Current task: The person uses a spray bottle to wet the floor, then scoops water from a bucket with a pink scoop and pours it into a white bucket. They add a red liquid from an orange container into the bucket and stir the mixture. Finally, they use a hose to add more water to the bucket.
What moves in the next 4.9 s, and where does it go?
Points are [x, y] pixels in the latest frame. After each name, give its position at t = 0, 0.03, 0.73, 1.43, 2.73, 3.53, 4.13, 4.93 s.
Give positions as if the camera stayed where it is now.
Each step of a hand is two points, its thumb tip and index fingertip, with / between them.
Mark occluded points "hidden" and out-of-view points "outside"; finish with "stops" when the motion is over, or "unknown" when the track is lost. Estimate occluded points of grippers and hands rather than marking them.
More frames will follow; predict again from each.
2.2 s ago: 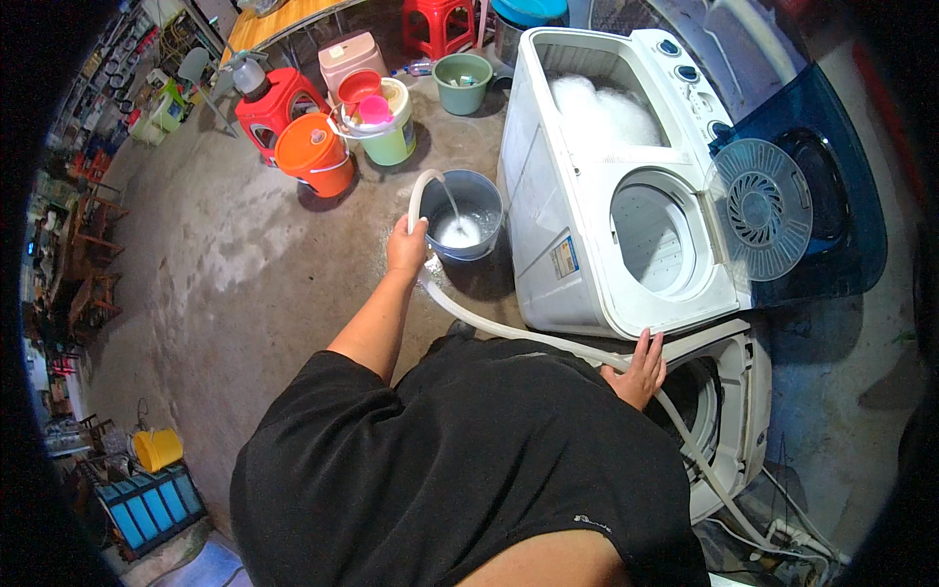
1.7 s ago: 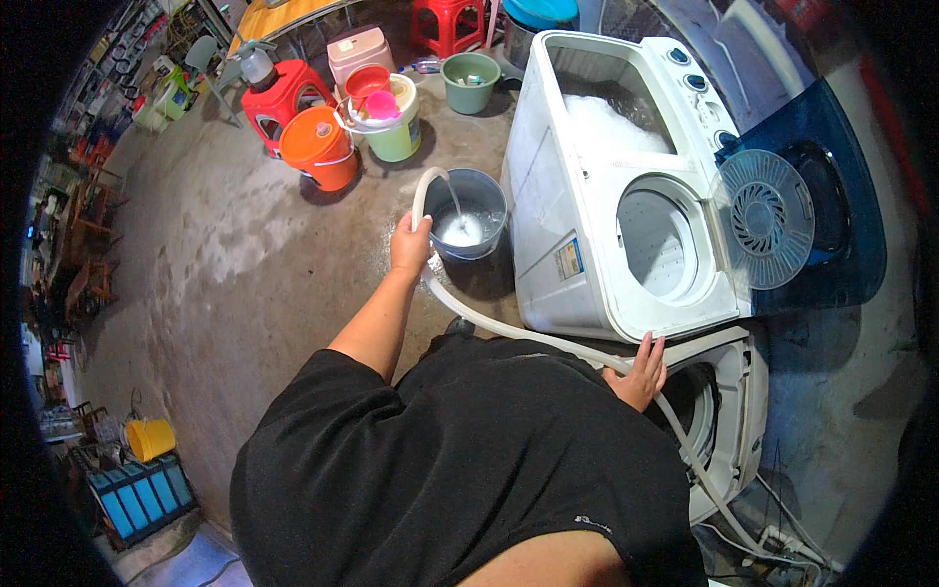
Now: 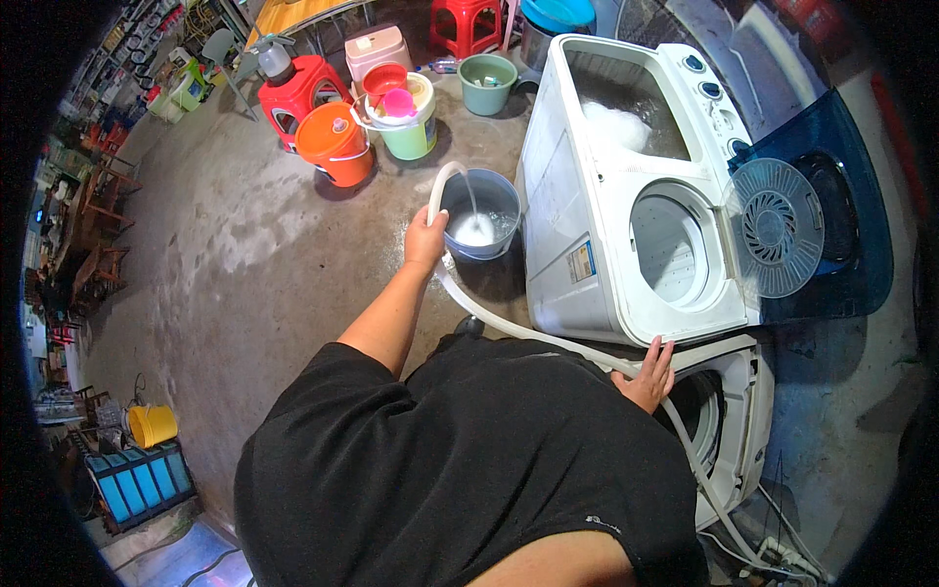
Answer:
white water hose: [543, 339] [543, 339] [535, 331] [514, 311] [548, 339] stops
right hand: [621, 371]/[661, 337] [621, 371]/[660, 337] [626, 371]/[665, 336] [643, 350]/[670, 320] [624, 371]/[661, 337] stops

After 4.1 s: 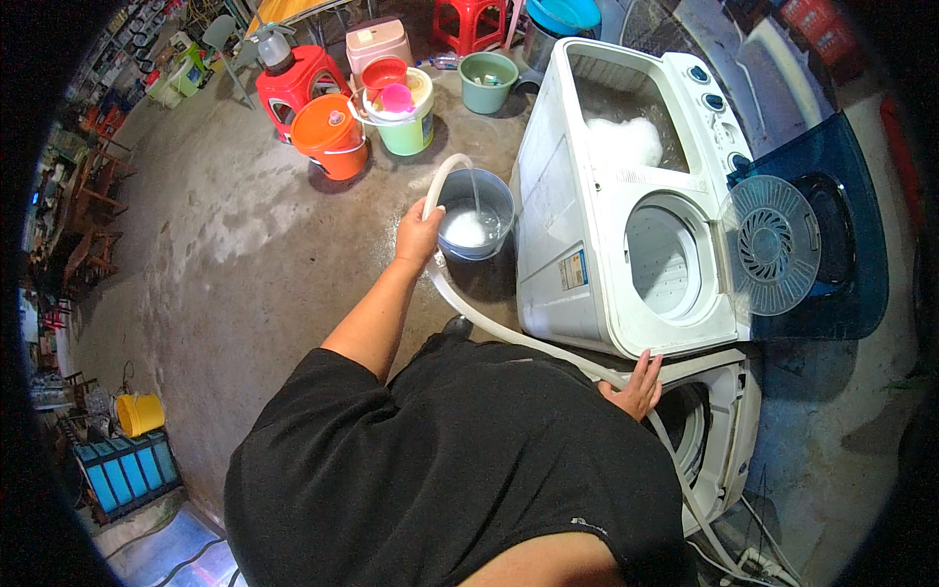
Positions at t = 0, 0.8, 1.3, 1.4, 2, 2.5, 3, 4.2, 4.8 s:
white water hose: [536, 345] [532, 345] [531, 345] [531, 346] [536, 346] [538, 346] [539, 348] [539, 353] [641, 385]
left hand: [441, 208]/[441, 204] [436, 211]/[437, 206] [436, 211]/[437, 205] [436, 211]/[436, 205] [439, 211]/[437, 205] [441, 203]/[441, 207] [437, 204]/[442, 208] [424, 221]/[428, 217] [595, 242]/[590, 247]
right hand: [610, 380]/[648, 350] [610, 379]/[648, 350] [610, 378]/[649, 351] [610, 380]/[649, 351] [613, 380]/[651, 351] [615, 381]/[653, 352] [616, 381]/[655, 353] [615, 384]/[644, 362] [601, 364]/[642, 332]

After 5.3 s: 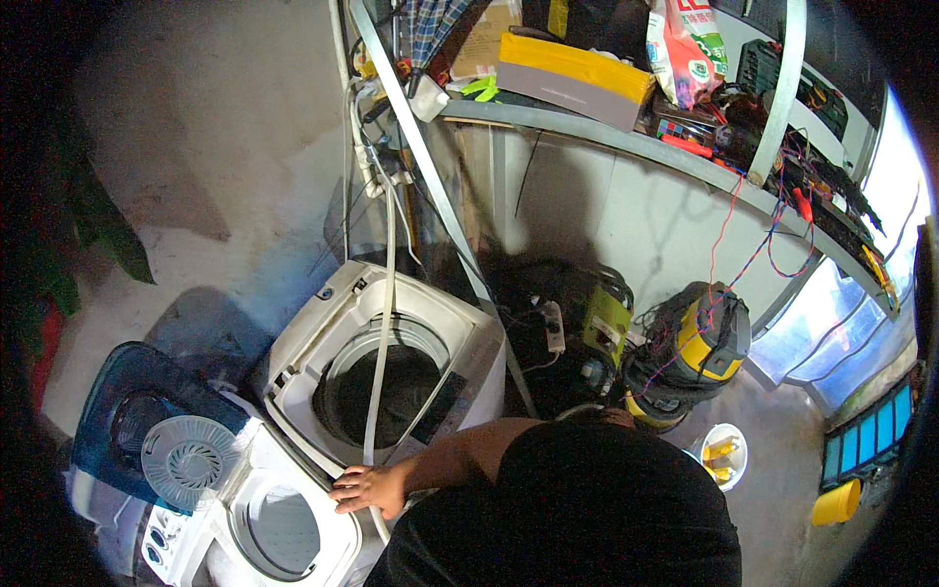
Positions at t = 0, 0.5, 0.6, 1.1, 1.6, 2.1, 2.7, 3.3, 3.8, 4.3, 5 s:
white water hose: [373, 414] [408, 505] [418, 528] [408, 574] [340, 582] outside outside outside stops
left hand: [317, 541]/[328, 538] outside outside outside outside outside outside outside outside outside outside
right hand: [387, 514]/[336, 509] [371, 500]/[345, 485] [367, 505]/[342, 488] [402, 509]/[386, 498] [311, 522]/[293, 510] [343, 533]/[310, 523] outside outside outside outside outside

